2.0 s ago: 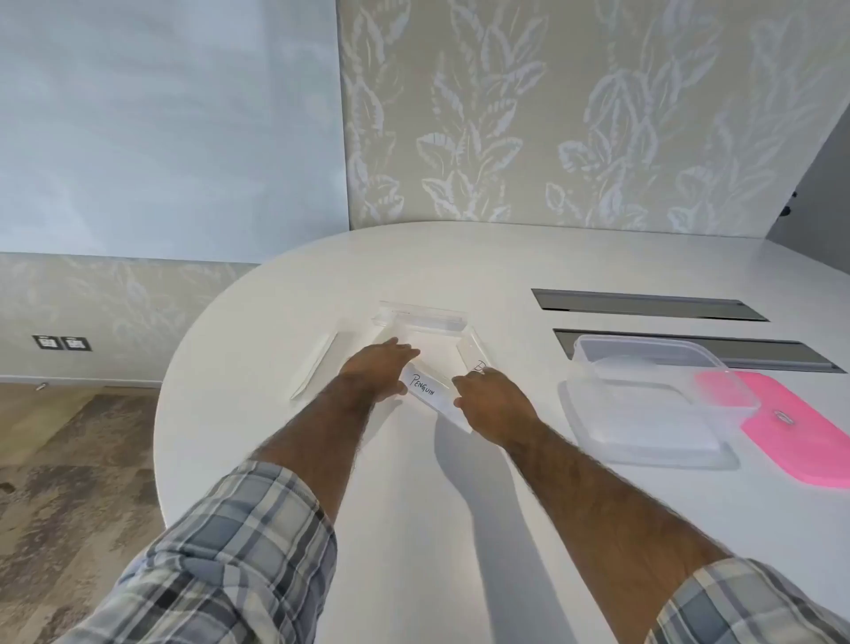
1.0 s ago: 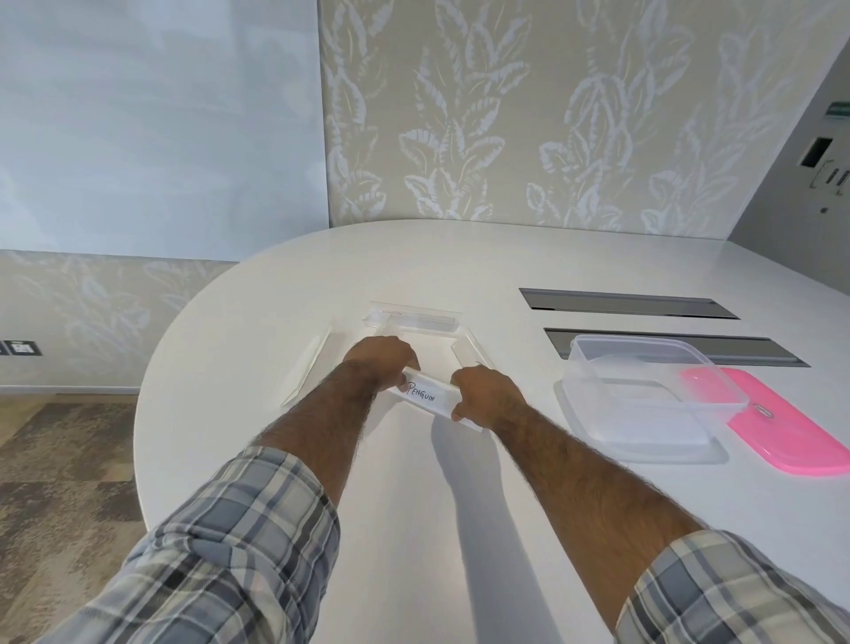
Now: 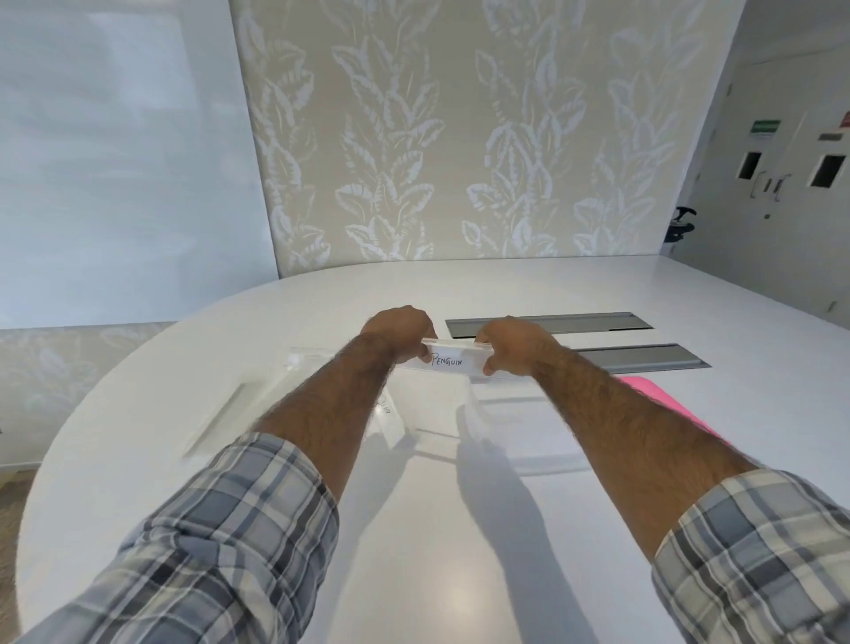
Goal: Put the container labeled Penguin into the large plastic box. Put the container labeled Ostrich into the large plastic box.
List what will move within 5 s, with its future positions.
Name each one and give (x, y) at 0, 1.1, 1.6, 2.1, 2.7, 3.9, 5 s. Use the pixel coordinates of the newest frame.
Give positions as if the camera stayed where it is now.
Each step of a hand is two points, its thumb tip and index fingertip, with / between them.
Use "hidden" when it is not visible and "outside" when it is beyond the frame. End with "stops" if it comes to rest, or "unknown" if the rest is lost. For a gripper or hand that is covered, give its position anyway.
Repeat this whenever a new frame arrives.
clear container labeled Penguin: (454, 357) (528, 392) (528, 404) stops
left hand: (425, 362)/(432, 344) (500, 391)/(496, 382) (498, 399)/(494, 389) (495, 397)/(493, 390) (509, 373)/(496, 376) (277, 413)/(253, 405) (270, 411)/(266, 406)
right hand: (489, 373)/(482, 344) (562, 394)/(549, 373) (563, 403)/(549, 383) (564, 394)/(553, 389) (541, 371)/(541, 368) (314, 382)/(311, 352) (311, 382)/(301, 358)

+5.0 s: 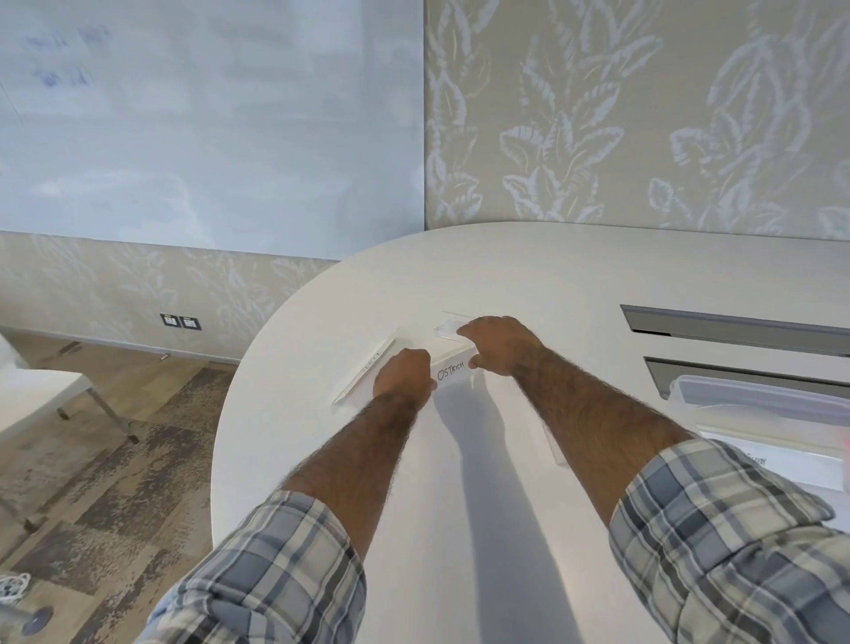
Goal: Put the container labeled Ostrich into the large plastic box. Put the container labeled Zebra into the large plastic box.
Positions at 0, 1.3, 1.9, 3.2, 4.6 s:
clear container labeled Ostrich: (449, 365) (830, 396) (835, 451) (798, 496) hidden
left hand: (425, 384)/(421, 376) (799, 418)/(795, 382) (803, 466)/(800, 431) (755, 479)/(748, 463) (620, 373)/(577, 334)
right hand: (472, 361)/(463, 331) outside outside outside (709, 379)/(704, 310)

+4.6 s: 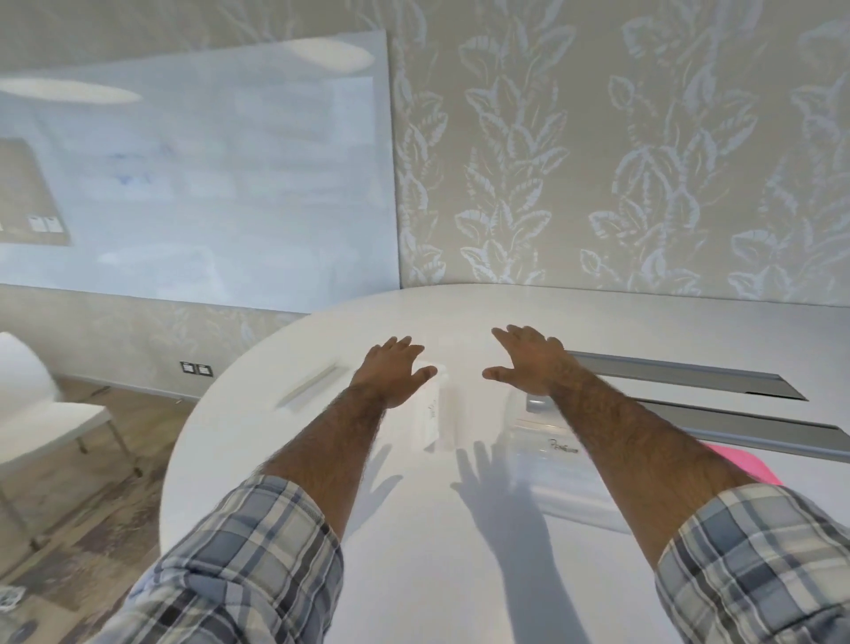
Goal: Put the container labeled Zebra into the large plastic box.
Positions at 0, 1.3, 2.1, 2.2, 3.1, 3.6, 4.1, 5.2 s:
clear container labeled Zebra: (308, 384) (313, 384) (347, 393) (351, 395) (356, 403) (410, 388) (532, 390) (576, 427)
left hand: (432, 366)/(419, 345) (295, 349)/(305, 392) (314, 390)/(330, 362) (316, 398)/(336, 363) (329, 402)/(343, 387) (381, 391)/(393, 375) (501, 394)/(510, 375) (536, 419)/(547, 406)
right hand: (486, 370)/(498, 329) (305, 383)/(329, 372) (370, 394)/(365, 385) (375, 391)/(366, 385) (384, 410)/(387, 393) (446, 398)/(444, 376) (577, 402)/(570, 371) (623, 438)/(616, 418)

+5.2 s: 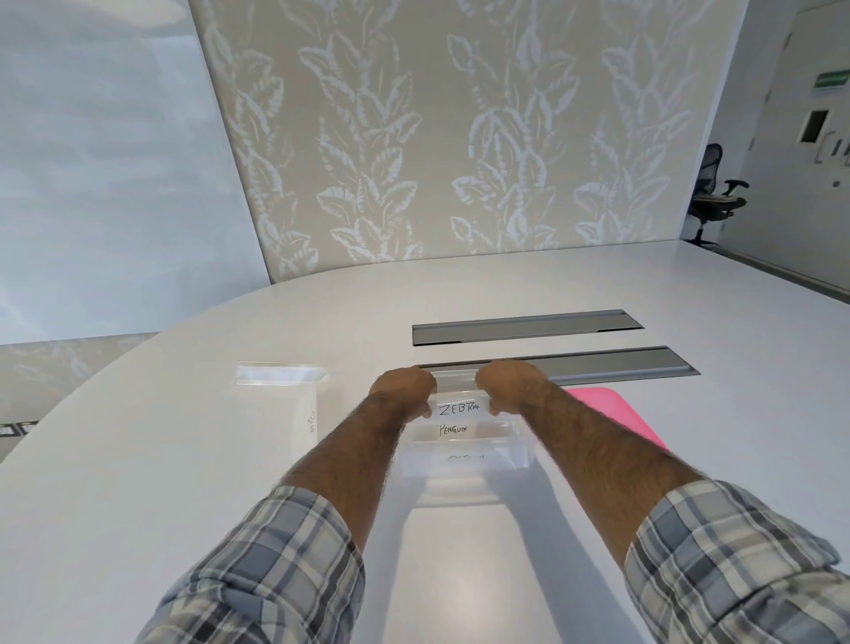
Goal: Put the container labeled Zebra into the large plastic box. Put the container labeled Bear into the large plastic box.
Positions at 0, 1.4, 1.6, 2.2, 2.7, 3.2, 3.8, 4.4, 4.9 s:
clear container labeled Bear: (308, 420) (308, 420) (308, 420) (308, 420) (308, 420) (314, 423) (317, 429) (307, 422) (313, 391)
left hand: (419, 408)/(429, 390) (418, 419)/(422, 405) (420, 408)/(432, 396) (294, 385)/(325, 366) (263, 404)/(299, 377) (273, 411)/(308, 387) (274, 433)/(294, 406) (263, 427)/(283, 407) (267, 400)/(288, 377)
right hand: (502, 407)/(494, 388) (495, 415)/(488, 401) (485, 401)/(483, 390) (383, 373)/(393, 375) (300, 424)/(334, 410) (308, 453)/(330, 427) (337, 435)/(338, 420) (327, 434)/(333, 414) (345, 400)/(347, 377)

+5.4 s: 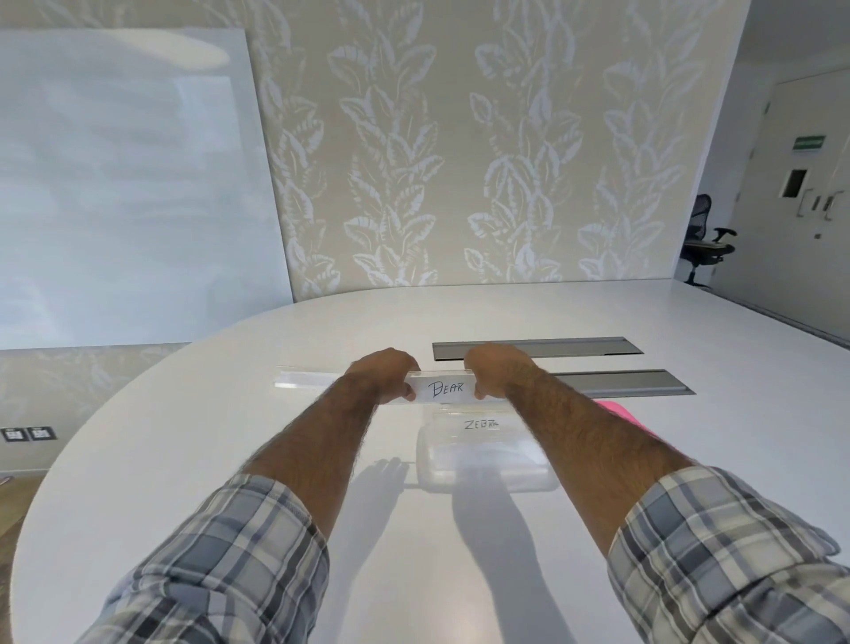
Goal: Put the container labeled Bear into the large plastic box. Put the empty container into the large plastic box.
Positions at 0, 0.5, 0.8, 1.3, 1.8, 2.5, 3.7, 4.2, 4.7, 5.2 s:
clear container labeled Bear: (444, 388) (490, 403) (490, 415) (489, 423) (490, 435) (492, 444) stops
left hand: (408, 397)/(416, 375) (452, 408)/(459, 388) (453, 418)/(460, 398) (455, 426)/(457, 406) (452, 430)/(451, 422) (454, 445)/(452, 430) (365, 378)/(352, 362) (261, 377)/(253, 352) (271, 378)/(272, 352) (284, 382)/(292, 358)
right hand: (485, 392)/(479, 368) (531, 411)/(521, 386) (530, 419)/(522, 398) (527, 426)/(517, 404) (528, 422)/(525, 420) (528, 440)/(526, 429) (414, 384)/(425, 360) (329, 376)/(352, 359) (327, 377)/(348, 365) (336, 378)/(347, 367)

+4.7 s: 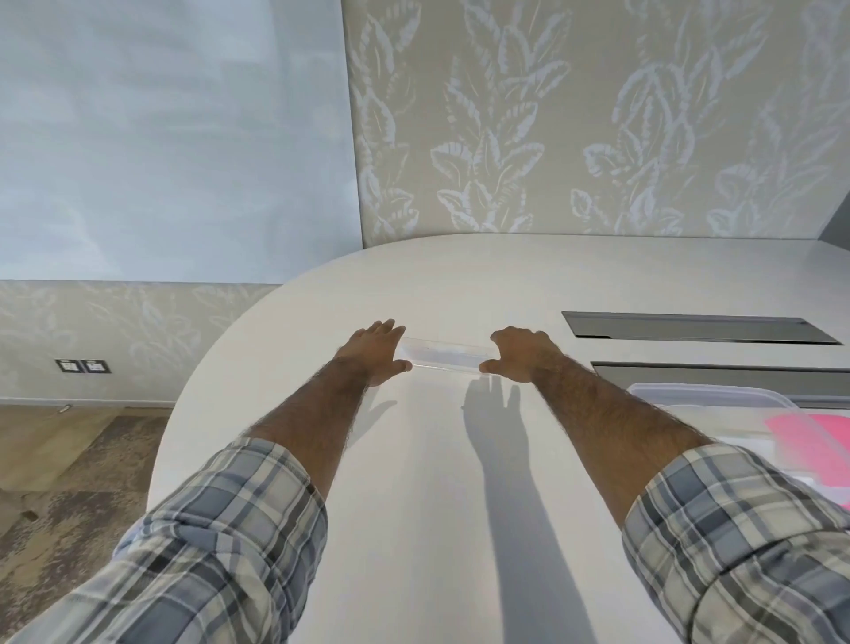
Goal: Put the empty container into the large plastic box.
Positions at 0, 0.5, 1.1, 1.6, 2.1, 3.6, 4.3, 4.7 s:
empty clear unlabeled container: (445, 355) (446, 354) (444, 370) (446, 380) (474, 362) (765, 385) (732, 402) (715, 408)
left hand: (408, 362)/(401, 324) (413, 362)/(416, 330) (409, 371)/(417, 342) (406, 385)/(411, 368) (430, 370)/(434, 345) (713, 408)/(698, 372) (680, 423)/(669, 393) (667, 430)/(660, 403)
right hand: (482, 365)/(499, 348) (480, 362)/(487, 345) (481, 380)/(480, 359) (484, 391)/(481, 370) (521, 374)/(516, 351) (840, 417)/(813, 379) (804, 425)/(774, 395) (791, 432)/(766, 408)

